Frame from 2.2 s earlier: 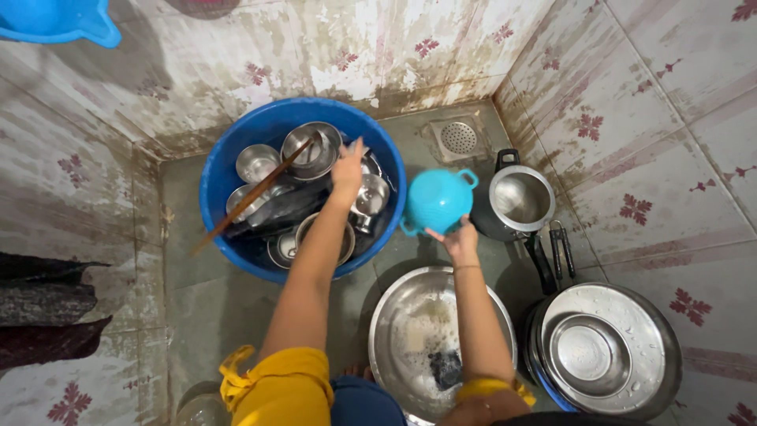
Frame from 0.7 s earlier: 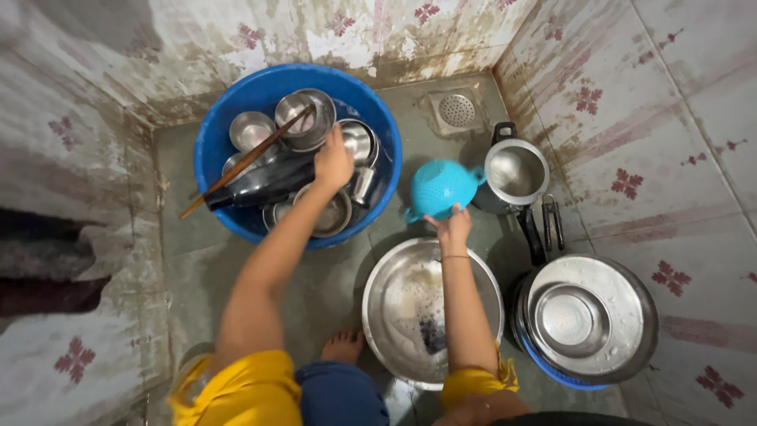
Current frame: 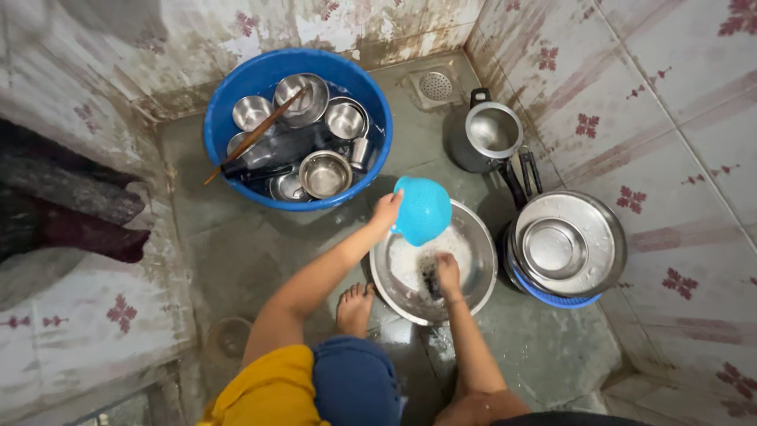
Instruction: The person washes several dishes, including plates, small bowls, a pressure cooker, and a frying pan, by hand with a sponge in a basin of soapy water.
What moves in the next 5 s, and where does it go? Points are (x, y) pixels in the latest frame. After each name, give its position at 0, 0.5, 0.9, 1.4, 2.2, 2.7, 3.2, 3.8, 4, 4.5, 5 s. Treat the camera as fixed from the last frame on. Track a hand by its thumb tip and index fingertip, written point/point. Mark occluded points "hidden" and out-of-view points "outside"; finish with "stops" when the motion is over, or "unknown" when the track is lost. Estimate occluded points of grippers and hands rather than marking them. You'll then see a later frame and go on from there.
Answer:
turquoise plastic colander: (421, 209) (411, 208) (418, 231) (423, 228) (419, 200) (396, 198) (423, 229) (423, 199) (450, 209) (414, 226) (429, 218)
dark scrubbing sponge: (434, 282) (443, 259) (452, 237) hidden hidden (424, 251) (424, 251) (424, 251) (424, 251) (424, 251) hidden
left hand: (403, 189)/(404, 203) (390, 183)/(384, 199) (408, 210)/(405, 220) (405, 206)/(407, 210) (393, 188)/(393, 200) (368, 183)/(368, 197) (397, 200)/(407, 205) (397, 191)/(404, 196) (417, 205)/(410, 216) (387, 208)/(383, 205) (409, 195)/(405, 192)
right hand: (435, 248)/(435, 245) (407, 239)/(413, 230) (444, 239)/(449, 229) (462, 219)/(454, 207) (478, 229)/(470, 226) (439, 221)/(427, 218) (414, 211)/(412, 201) (420, 200)/(428, 178) (487, 193)/(470, 185) (490, 237)/(487, 230) (408, 213)/(395, 206)

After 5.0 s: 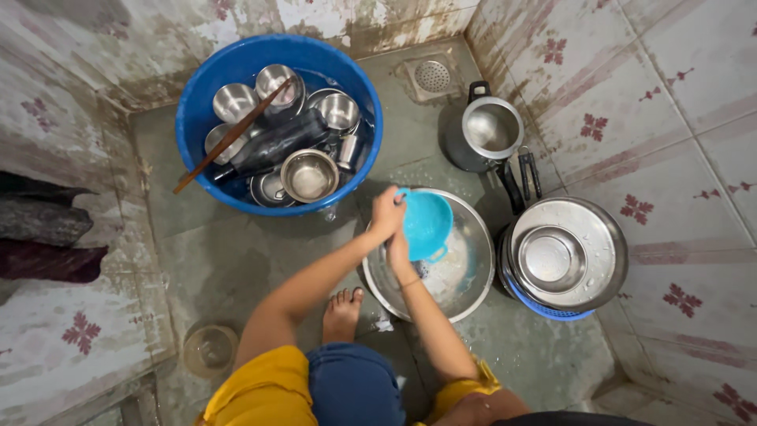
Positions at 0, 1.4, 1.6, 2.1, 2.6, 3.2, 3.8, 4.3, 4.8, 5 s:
turquoise plastic colander: (423, 225) (417, 244) (415, 246) (421, 250) (419, 251) (423, 244) (420, 256) (422, 239) (435, 242) (455, 236)
dark scrubbing sponge: hidden (452, 271) (467, 272) (413, 228) (398, 250) (406, 250) (400, 249) (394, 248) hidden hidden
left hand: (402, 200)/(399, 198) (399, 225)/(400, 214) (393, 233)/(385, 226) (391, 247)/(388, 234) (393, 242)/(388, 226) (404, 232)/(403, 220) (399, 250)/(397, 238) (397, 233)/(394, 221) (422, 258)/(416, 251) (431, 265)/(427, 255)
right hand: (402, 219)/(389, 212) (448, 276)/(453, 263) (458, 271)/(464, 268) (407, 239)/(409, 227) (389, 250)/(388, 245) (398, 259)/(395, 252) (413, 239)/(412, 232) (396, 251)/(394, 234) (446, 241)/(434, 233) (459, 244)/(464, 234)

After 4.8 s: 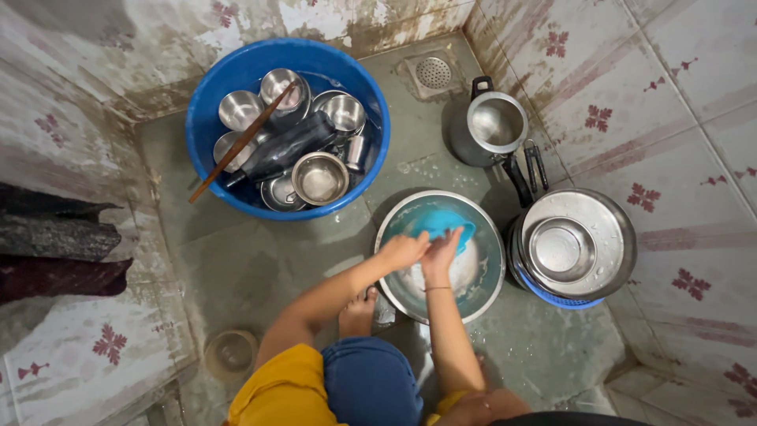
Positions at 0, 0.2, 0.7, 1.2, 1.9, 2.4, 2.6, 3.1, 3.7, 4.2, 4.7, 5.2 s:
turquoise plastic colander: (439, 230) (458, 222) (447, 244) (435, 223) (425, 215) (437, 211) (415, 193) (270, 115) (267, 79) stops
dark scrubbing sponge: hidden hidden hidden hidden hidden hidden (429, 255) (421, 220) (415, 269) (426, 268) hidden hidden
left hand: (428, 246)/(420, 240) (438, 254)/(433, 243) (424, 204)/(429, 208) (420, 200)/(419, 213) (416, 202)/(416, 207) (448, 249)/(446, 238) (418, 235)/(429, 224) (297, 157)/(296, 143) (463, 266)/(468, 256) (529, 216)/(506, 207) (511, 213)/(505, 220) (517, 225)/(514, 216)
right hand: (450, 227)/(437, 221) (464, 229)/(467, 219) (488, 241)/(475, 256) (419, 228)/(418, 211) (419, 214)/(417, 192) (444, 233)/(429, 222) (441, 238)/(431, 228) (424, 229)/(426, 205) (415, 260)/(413, 253) (427, 256)/(425, 250) (405, 277)/(412, 258) (403, 282)/(410, 261)

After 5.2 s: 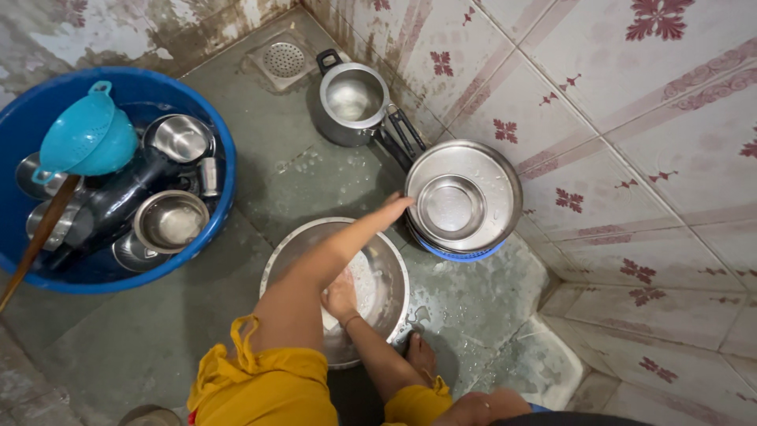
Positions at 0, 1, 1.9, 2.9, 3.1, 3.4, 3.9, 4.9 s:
stack of steel plates, bowl and pans: (462, 198) (462, 202) (431, 210) (340, 156) (324, 147) (307, 153) stops
round black rolling board: hidden hidden hidden (417, 209) (417, 209) (417, 209) (430, 210) (254, 266)
left hand: (411, 199)/(412, 189) (417, 182)/(423, 185) (370, 212)/(374, 177) (297, 174)/(287, 159) (291, 162)/(264, 148) (267, 159)/(254, 146) (277, 215)/(255, 184) (240, 225)/(257, 238)
right hand: (321, 291)/(322, 267) (510, 238)/(492, 228) (468, 256)/(459, 238) (386, 175)/(373, 170) (373, 169)/(371, 157) (341, 186)/(336, 181) (457, 216)/(460, 211) (310, 297)/(310, 282)

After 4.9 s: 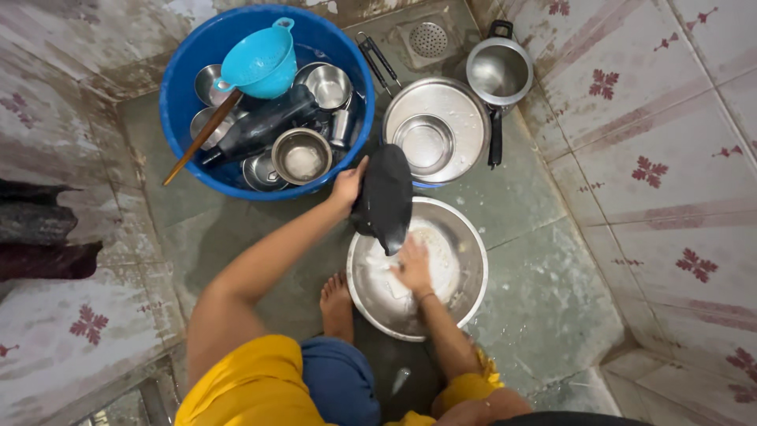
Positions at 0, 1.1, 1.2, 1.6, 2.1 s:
round black rolling board: (384, 198) (390, 174) (390, 168) (397, 174) (433, 190)
left hand: (367, 158)/(373, 176) (359, 146)/(376, 154) (359, 145)/(376, 154) (369, 140)/(385, 157) (421, 157)/(416, 178)
right hand: (396, 247)/(398, 234) (407, 188)/(420, 160) (383, 213)/(390, 179) (418, 185)/(433, 157) (497, 131)/(481, 148)

